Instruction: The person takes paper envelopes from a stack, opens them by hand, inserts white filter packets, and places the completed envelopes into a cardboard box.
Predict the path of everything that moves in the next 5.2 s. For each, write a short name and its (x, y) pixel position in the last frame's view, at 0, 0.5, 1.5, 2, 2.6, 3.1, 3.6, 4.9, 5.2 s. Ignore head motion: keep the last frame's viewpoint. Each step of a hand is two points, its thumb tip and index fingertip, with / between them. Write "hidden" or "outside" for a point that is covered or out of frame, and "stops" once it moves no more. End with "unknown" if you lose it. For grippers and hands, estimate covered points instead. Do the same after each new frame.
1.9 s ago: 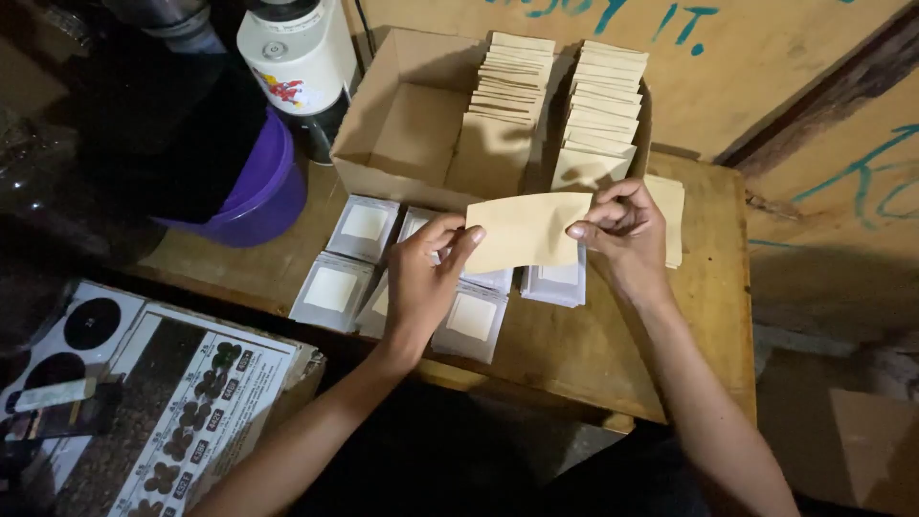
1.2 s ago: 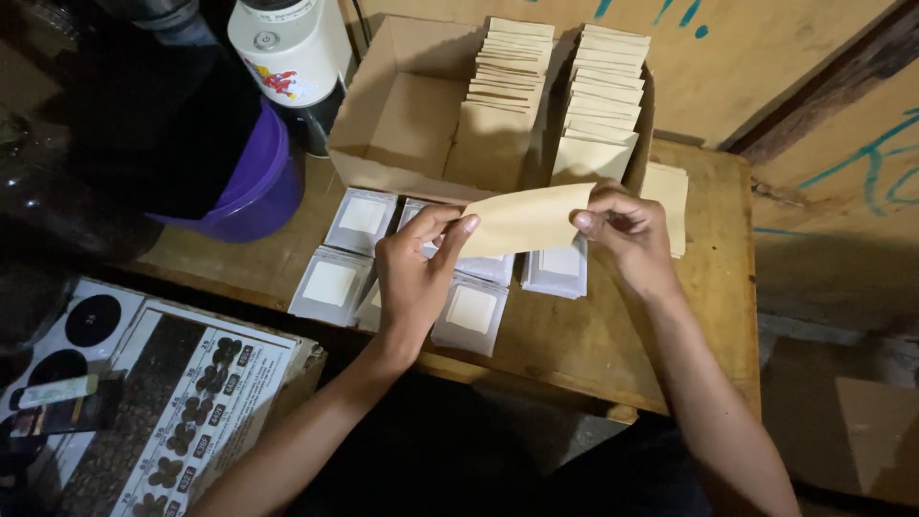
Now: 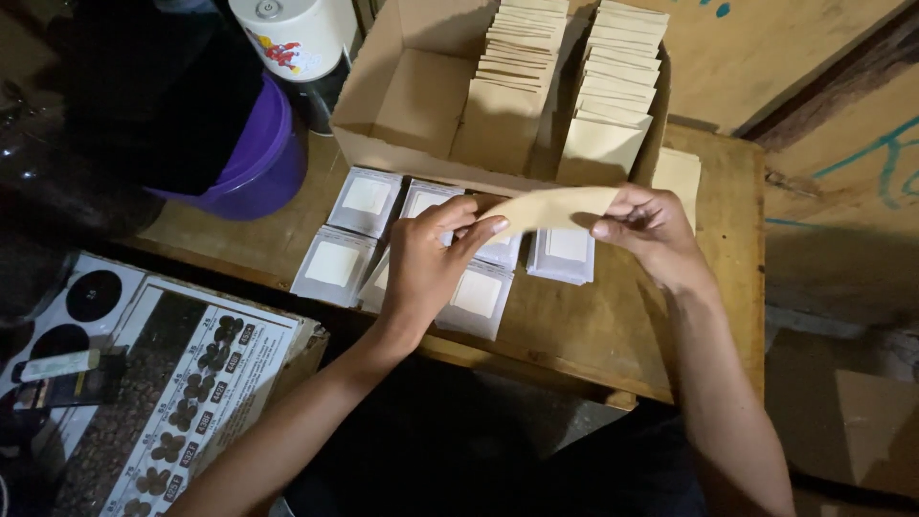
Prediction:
tan paper envelope: (549, 208) (549, 208) (561, 180) (491, 216) (463, 206) (456, 202) (455, 205) (460, 213) (464, 217)
left hand: (501, 223)/(491, 213) (490, 211)/(494, 208) (495, 212)/(465, 159) (533, 255)/(453, 171) (491, 202)/(435, 172) (469, 196)/(429, 164) (471, 199)/(428, 171) (462, 206)/(436, 191) (490, 219)/(443, 184)
right hand: (580, 229)/(583, 216) (602, 218)/(595, 216) (596, 233)/(594, 171) (501, 295)/(501, 237) (536, 266)/(531, 239) (590, 247)/(603, 255) (562, 274)/(596, 281) (543, 240)/(561, 231) (544, 240)/(556, 231)

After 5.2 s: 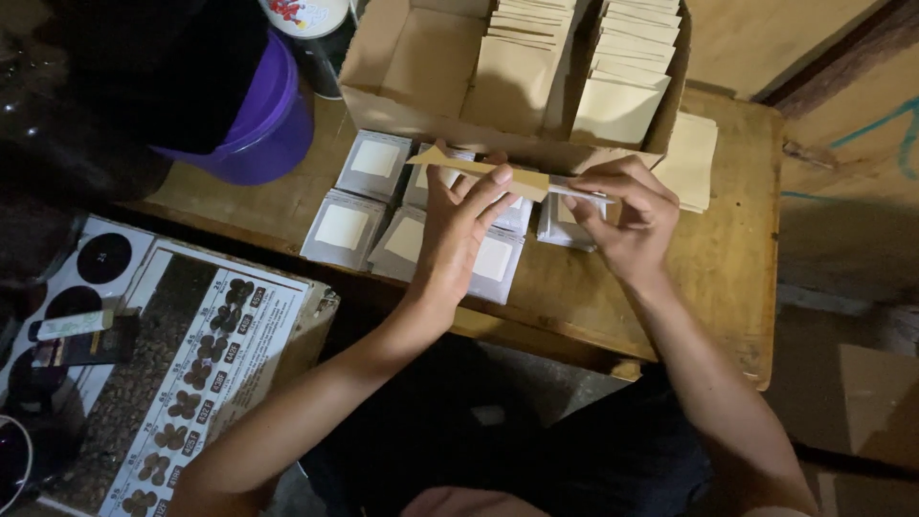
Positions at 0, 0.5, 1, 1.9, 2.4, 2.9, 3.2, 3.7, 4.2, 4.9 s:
tan paper envelope: (481, 171) (482, 171) (501, 190) (557, 163) (537, 187) (543, 180) (549, 185) (581, 204) (569, 219) (522, 70)
left hand: (510, 169)/(458, 139) (505, 166)/(449, 137) (527, 178)/(481, 160) (490, 160)/(493, 152) (490, 157)/(500, 159) (531, 188)/(524, 181) (542, 201)/(534, 189) (559, 218)/(539, 177) (542, 205)/(536, 198) (483, 50)/(487, 28)
right hand: (562, 196)/(575, 186) (552, 200)/(565, 189) (565, 209)/(590, 167) (605, 168)/(639, 112) (584, 179)/(605, 124) (589, 180)/(623, 117) (572, 192)/(642, 102) (604, 175)/(605, 174) (602, 167)/(605, 175) (562, 54)/(570, 45)

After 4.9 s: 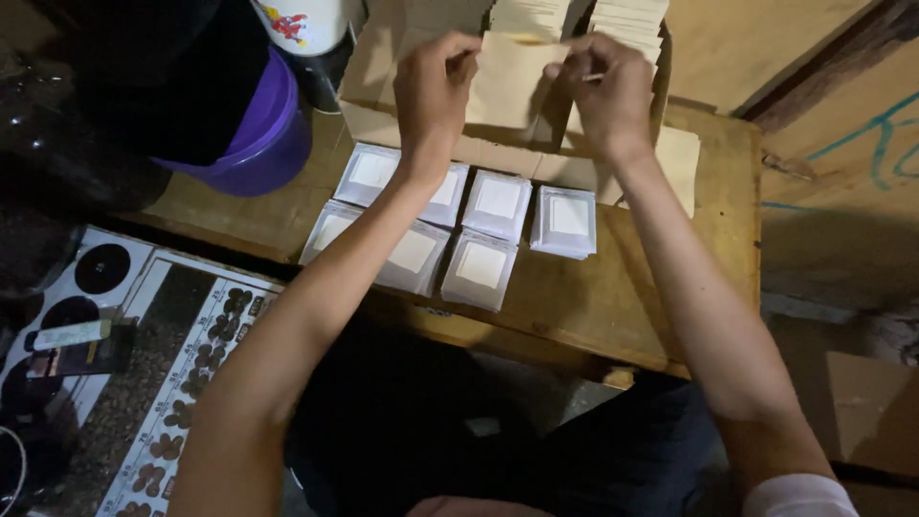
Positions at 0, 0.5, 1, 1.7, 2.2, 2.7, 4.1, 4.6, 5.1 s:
tan paper envelope: (513, 82) (503, 103) (506, 103) (512, 89) (511, 100) (515, 101) (524, 90) stops
left hand: (476, 63)/(479, 43) (464, 84)/(484, 70) (467, 95)/(468, 107) (470, 82)/(476, 41) (476, 121)/(469, 101) (465, 110)/(470, 107) (468, 115)/(478, 116) (467, 109)/(478, 107) (470, 111)/(476, 101)
right hand: (550, 68)/(557, 59) (569, 88)/(552, 73) (556, 106)/(552, 82) (562, 97)/(565, 75) (555, 114)/(560, 86) (526, 131)/(562, 100) (554, 130)/(555, 134) (546, 127)/(547, 119) (550, 132)/(554, 137)

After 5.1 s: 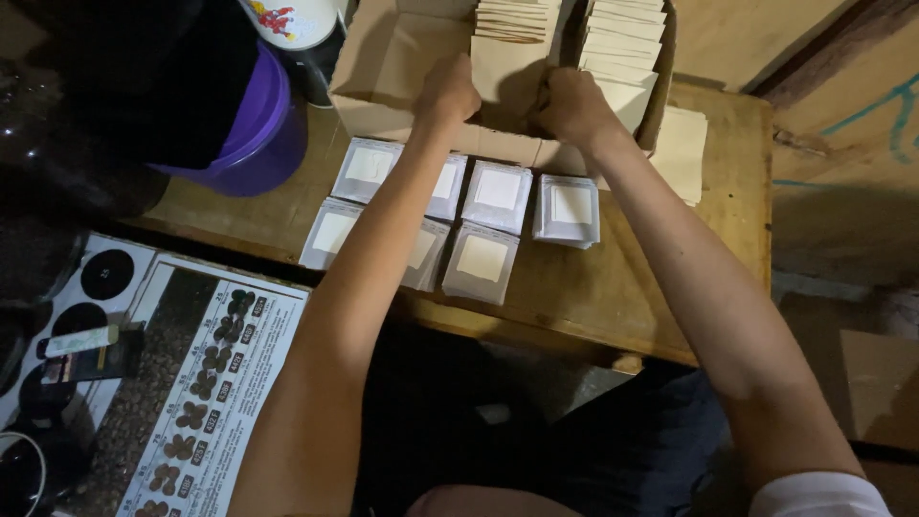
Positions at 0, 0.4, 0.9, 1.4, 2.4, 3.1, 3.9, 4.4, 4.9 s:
tan paper envelope: (508, 75) (508, 73) (497, 51) stops
tan paper envelope: (681, 154) (681, 154) (681, 154) (670, 146) (652, 105) (555, 99) (558, 82) (537, 160) (538, 120)
left hand: (461, 98)/(467, 87) (460, 91)/(460, 60) (473, 47)/(463, 36) (516, 101)/(514, 96) (559, 140)/(539, 110) (505, 97)/(501, 101) (514, 107)/(507, 105) (534, 174)/(514, 162) (509, 114)/(467, 139)
right hand: (544, 116)/(548, 121) (546, 114)/(539, 102) (740, 67)/(741, 72) (663, 152)/(710, 145) (677, 113)/(690, 117) (607, 85)/(639, 56) (587, 128)/(625, 64) (571, 128)/(591, 80) (582, 123)/(608, 81)

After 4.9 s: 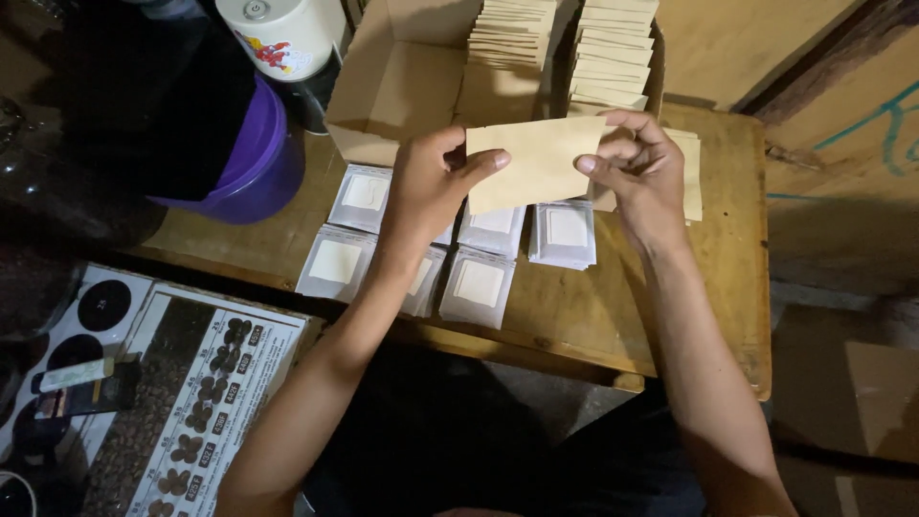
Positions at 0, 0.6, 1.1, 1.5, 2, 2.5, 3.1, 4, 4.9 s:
tan paper envelope: (534, 162) (534, 161) (534, 162) (534, 161) (531, 156) (528, 158) (540, 170) (553, 117) (484, 160)
left hand: (505, 155)/(465, 179) (509, 159)/(503, 156) (510, 157)/(503, 154) (501, 160)/(492, 162) (513, 141)/(489, 166) (509, 166)/(482, 176) (530, 167)/(525, 154) (476, 145)/(458, 90) (509, 161)/(419, 105)
right hand: (578, 160)/(603, 118) (576, 154)/(611, 139) (573, 158)/(609, 133) (572, 157)/(607, 132) (572, 162)/(580, 167) (579, 167)/(574, 151) (581, 179)/(563, 163) (603, 156)/(588, 144) (504, 226)/(503, 170)

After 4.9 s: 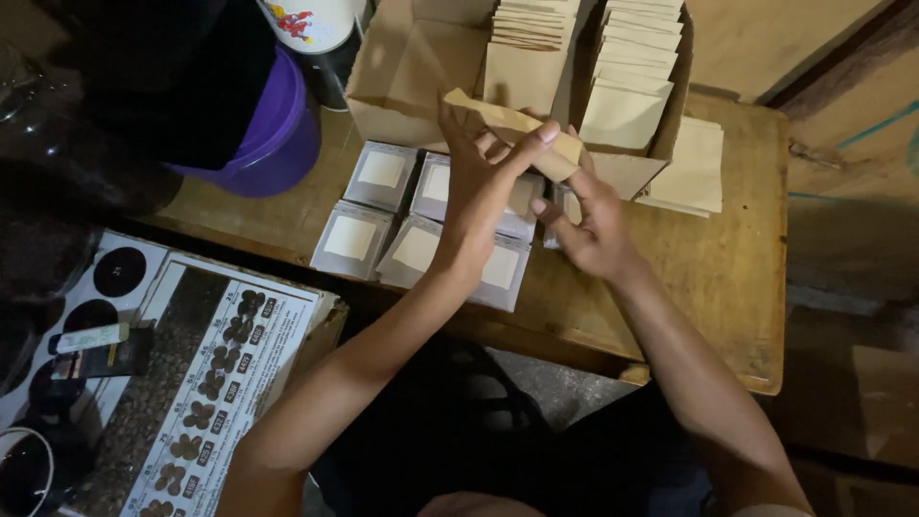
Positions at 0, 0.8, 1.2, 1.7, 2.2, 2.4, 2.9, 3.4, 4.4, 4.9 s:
tan paper envelope: (517, 132) (467, 118) (466, 118) (477, 133) (513, 152) (517, 156) (537, 169) (547, 173) (585, 214) (591, 167)
white filter packet: (567, 210) (567, 210) (584, 222) (616, 215) (616, 201) (611, 202) (611, 212) hidden hidden hidden
left hand: (544, 133)/(449, 76) (486, 100)/(401, 83) (482, 106)/(407, 86) (493, 115)/(425, 102) (528, 141)/(464, 117) (539, 149)/(462, 113) (574, 152)/(473, 128) (580, 147)/(487, 132) (588, 190)/(586, 177) (556, 143)/(560, 128)
right hand: (531, 203)/(534, 145) (590, 215)/(622, 222) (573, 232)/(613, 215) (612, 228)/(633, 221) (611, 212)/(634, 203) (600, 207)/(618, 197) (589, 202)/(604, 189) (595, 201)/(617, 178) (622, 182)/(680, 126) (652, 136)/(648, 143)

